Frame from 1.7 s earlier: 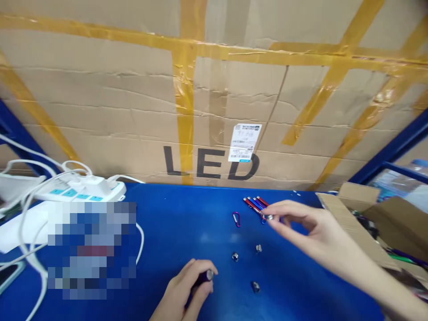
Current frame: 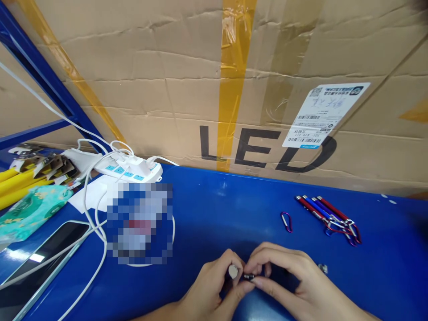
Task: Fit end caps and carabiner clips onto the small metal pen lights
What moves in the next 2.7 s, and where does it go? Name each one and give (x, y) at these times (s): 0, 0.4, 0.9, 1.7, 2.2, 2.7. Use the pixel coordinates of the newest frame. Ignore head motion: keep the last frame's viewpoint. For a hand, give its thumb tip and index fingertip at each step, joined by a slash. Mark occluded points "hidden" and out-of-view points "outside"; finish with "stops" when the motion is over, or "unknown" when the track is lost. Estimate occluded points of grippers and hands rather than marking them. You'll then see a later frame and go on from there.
purple metal pen light: (231, 274) (230, 275) (247, 275) (248, 278) (253, 293) (256, 303)
silver end cap: (248, 276) (247, 274) (258, 274) (257, 276) (266, 296) (264, 304)
left hand: (252, 280)/(234, 284) (251, 282)/(235, 287) (248, 279)/(258, 277) (248, 279)/(263, 273) (255, 295)/(267, 299) (248, 302)/(257, 313)
right hand: (250, 277)/(242, 277) (250, 273)/(249, 279) (260, 268)/(260, 279) (255, 293)/(264, 292) (269, 290)/(267, 309) (254, 320)/(272, 316)

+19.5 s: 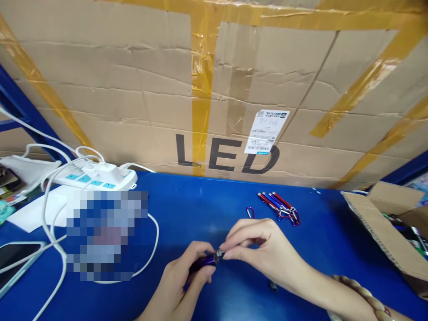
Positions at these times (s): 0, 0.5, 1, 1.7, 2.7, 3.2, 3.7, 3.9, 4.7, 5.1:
purple metal pen light: (206, 261) (205, 261) (207, 270) (211, 269) (208, 273) (220, 302) (203, 267) (197, 256) (198, 257) (203, 262)
silver end cap: (219, 254) (216, 259) (217, 266) (217, 268) (220, 270) (228, 303) (215, 261) (211, 257) (215, 259) (217, 261)
left hand: (209, 261)/(216, 259) (208, 263)/(217, 266) (210, 275)/(218, 278) (208, 271)/(218, 260) (216, 274)/(221, 286) (212, 292)/(227, 287) (208, 265)/(215, 265) (202, 252)/(205, 250) (204, 257)/(205, 260) (205, 266)/(209, 266)
right hand: (218, 252)/(218, 250) (212, 268)/(218, 254) (212, 262)/(216, 262) (211, 286)/(225, 276) (231, 270)/(219, 280) outside/(231, 315) (214, 275)/(219, 250) (222, 261)/(221, 239) (224, 237)/(214, 241) (216, 257)/(216, 257)

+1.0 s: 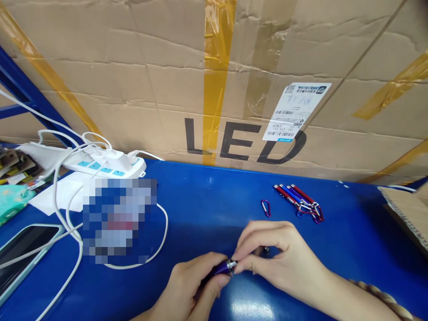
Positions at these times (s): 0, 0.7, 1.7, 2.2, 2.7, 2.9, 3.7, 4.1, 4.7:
purple metal pen light: (221, 268) (225, 269) (222, 272) (239, 312) (217, 266) (209, 253) (210, 254) (216, 260) (221, 267)
silver end cap: (231, 265) (232, 266) (236, 272) (247, 312) (231, 262) (225, 255) (231, 261) (234, 264) (236, 266)
left hand: (225, 274)/(233, 277) (222, 272)/(234, 260) (231, 275)/(236, 287) (229, 299)/(247, 294) (222, 264)/(230, 265) (215, 249)/(218, 248) (217, 255)/(218, 257) (219, 264)/(222, 265) (219, 269)/(230, 266)
right hand: (227, 263)/(232, 263) (227, 290)/(241, 277) (252, 276)/(236, 286) outside (231, 280)/(235, 250) (238, 261)/(235, 236) (240, 235)/(228, 237) (233, 260)/(233, 259) (235, 267)/(236, 265)

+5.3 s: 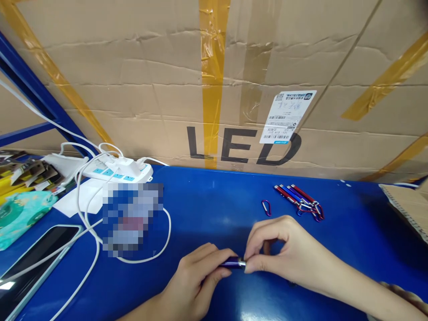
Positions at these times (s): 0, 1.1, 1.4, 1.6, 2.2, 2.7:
purple metal pen light: (229, 263) (226, 249) (229, 257) (225, 256) (231, 274) (229, 262)
silver end cap: (242, 263) (234, 247) (239, 254) (238, 251) (243, 272) (237, 261)
left hand: (227, 265)/(241, 263) (222, 253)/(240, 245) (230, 258)/(243, 271) (232, 254)/(238, 279) (232, 277)/(242, 282) (227, 264)/(240, 254)
right hand: (237, 265)/(243, 264) (231, 257)/(232, 242) (248, 258)/(236, 258) (248, 256)/(239, 263) (245, 265)/(254, 288) (232, 264)/(249, 287)

